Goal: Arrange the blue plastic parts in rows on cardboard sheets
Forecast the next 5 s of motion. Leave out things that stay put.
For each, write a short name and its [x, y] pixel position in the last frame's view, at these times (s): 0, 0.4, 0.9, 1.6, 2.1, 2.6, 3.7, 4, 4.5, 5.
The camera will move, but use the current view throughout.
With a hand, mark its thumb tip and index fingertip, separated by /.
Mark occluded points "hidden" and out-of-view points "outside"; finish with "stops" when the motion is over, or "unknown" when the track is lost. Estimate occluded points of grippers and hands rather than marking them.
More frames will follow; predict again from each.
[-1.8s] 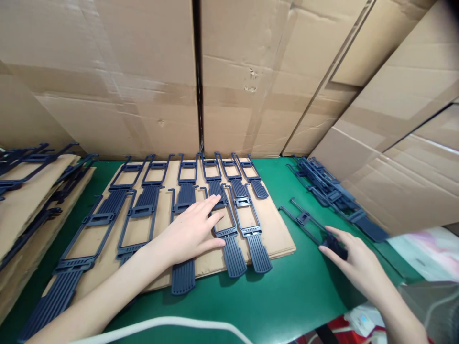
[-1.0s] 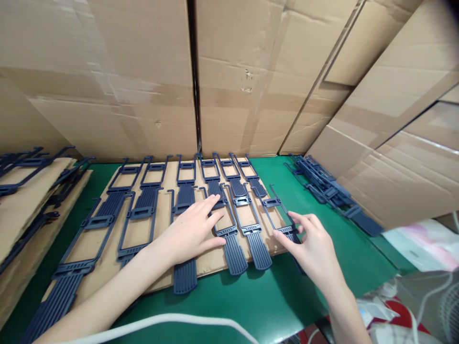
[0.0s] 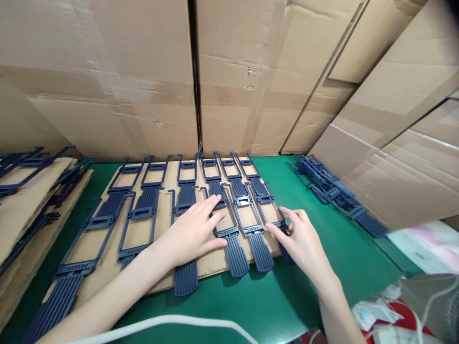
blue plastic frame with ribbed paddle: [275, 222] [278, 221] [274, 220] [281, 215] [300, 206] stops
brown cardboard sheet: [172, 218] [172, 218] [172, 218] [172, 218] [172, 218] [172, 218] [172, 218] [172, 218] [172, 218] [214, 216]
left hand: [226, 242]/[225, 215] [225, 242]/[224, 215] [226, 243]/[224, 215] [225, 245]/[228, 212] [75, 238]/[84, 215] [55, 276]/[67, 256] [57, 276]/[70, 277] [63, 268]/[64, 274] [69, 266]/[70, 268] [74, 261]/[81, 257]
right hand: [270, 222]/[280, 208] [275, 224]/[281, 211] [272, 223]/[279, 211] [280, 218]/[281, 211] [288, 215]/[279, 218] [285, 220]/[282, 226] [297, 217]/[293, 225] [300, 218]/[296, 223] [301, 218]/[298, 223] [302, 212]/[293, 213]

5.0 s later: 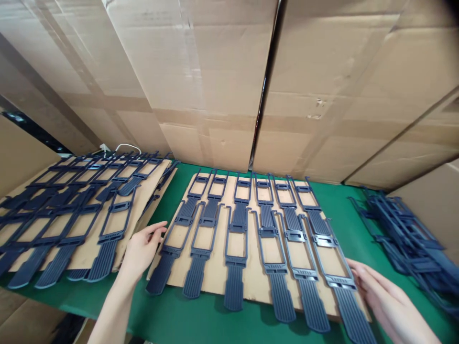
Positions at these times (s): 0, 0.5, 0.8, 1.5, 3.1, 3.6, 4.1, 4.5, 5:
blue plastic frame with ribbed paddle: [172, 247] [172, 247] [186, 258] [184, 262] [175, 261] stops
blue plastic frame with ribbed paddle: [201, 249] [201, 249] [201, 249] [201, 249] [201, 249] [215, 261] [215, 260] [210, 258] [209, 263]
left hand: [165, 229]/[166, 225] [169, 230]/[171, 227] [176, 226]/[178, 228] [188, 245]/[194, 237] [168, 229]/[172, 227] [209, 239]/[211, 230] [207, 236]/[211, 224] [202, 235]/[206, 224] [197, 233]/[199, 222]
right hand: [353, 268]/[342, 261] [354, 273]/[346, 266] [353, 275]/[345, 268] [349, 277]/[344, 265] unknown

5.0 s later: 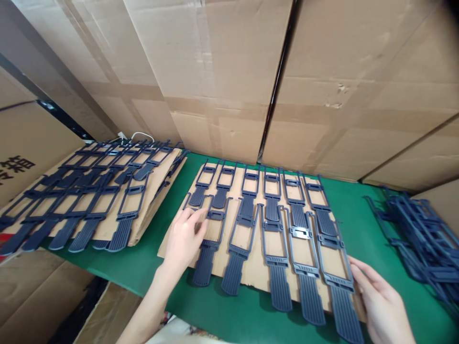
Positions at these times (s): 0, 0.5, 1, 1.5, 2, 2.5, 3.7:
brown cardboard sheet: [258, 232] [259, 233] [265, 238] [269, 241] [269, 242] [269, 240] [280, 243]
left hand: [202, 218]/[204, 208] [168, 218]/[174, 209] [173, 220]/[179, 213] [182, 221]/[185, 214] [185, 215]/[179, 207] [187, 216]/[184, 203] [193, 212]/[191, 202]
right hand: [347, 263]/[344, 258] [347, 264]/[344, 257] [361, 272]/[359, 265] [366, 275]/[364, 268] [362, 274]/[361, 267] [362, 273]/[361, 266] [371, 281]/[371, 272]

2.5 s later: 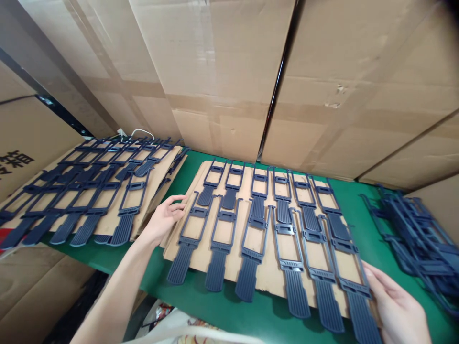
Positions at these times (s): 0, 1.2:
brown cardboard sheet: [268, 236] [280, 239]
right hand: [358, 267]/[357, 261] [366, 274]/[366, 267]

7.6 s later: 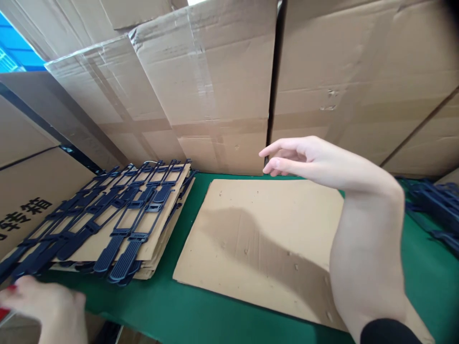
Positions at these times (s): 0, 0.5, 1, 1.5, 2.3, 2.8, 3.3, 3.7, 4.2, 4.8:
blue plastic frame with ribbed paddle: hidden hidden hidden hidden [312, 169] [271, 205] [253, 193] [235, 188] [223, 200] [217, 201]
blue plastic frame with ribbed paddle: hidden hidden hidden hidden [326, 193] [286, 212] [288, 202] [297, 200] stops
right hand: [272, 165]/[262, 157] [357, 168]/[353, 168] [395, 197]/[403, 186] [385, 191]/[398, 190] [361, 150]/[356, 146] [304, 178]/[300, 177] [298, 188]/[295, 193] [305, 184]/[302, 190] stops

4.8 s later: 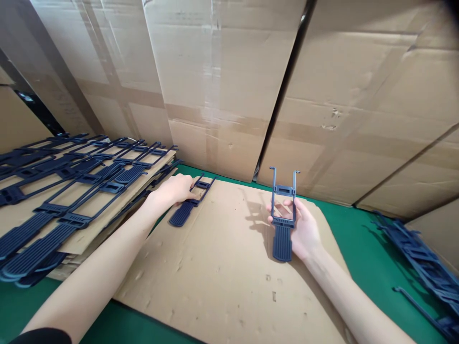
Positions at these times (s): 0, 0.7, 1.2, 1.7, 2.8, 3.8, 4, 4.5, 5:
blue plastic frame with ribbed paddle: [194, 198] [190, 198] [190, 197] [189, 198] [177, 201] [177, 201] [177, 201] [177, 201] [173, 204]
blue plastic frame with ribbed paddle: [283, 217] [282, 222] [229, 232] [225, 232] [207, 222] [177, 246] [155, 253] [153, 255] [151, 261]
left hand: [195, 197]/[190, 194] [188, 195]/[188, 192] [192, 197]/[189, 194] [189, 193]/[188, 194] [223, 175]/[228, 172] [203, 202]/[211, 192] [186, 211]/[192, 207] [180, 207]/[182, 205] [175, 210]/[178, 207]
right hand: [292, 199]/[289, 208] [284, 205]/[275, 209] [228, 209]/[228, 208] [228, 208]/[223, 207] [219, 201]/[224, 186] [214, 196]/[218, 193] [208, 213]/[207, 212] [196, 230]/[194, 225] [191, 240]/[190, 225]

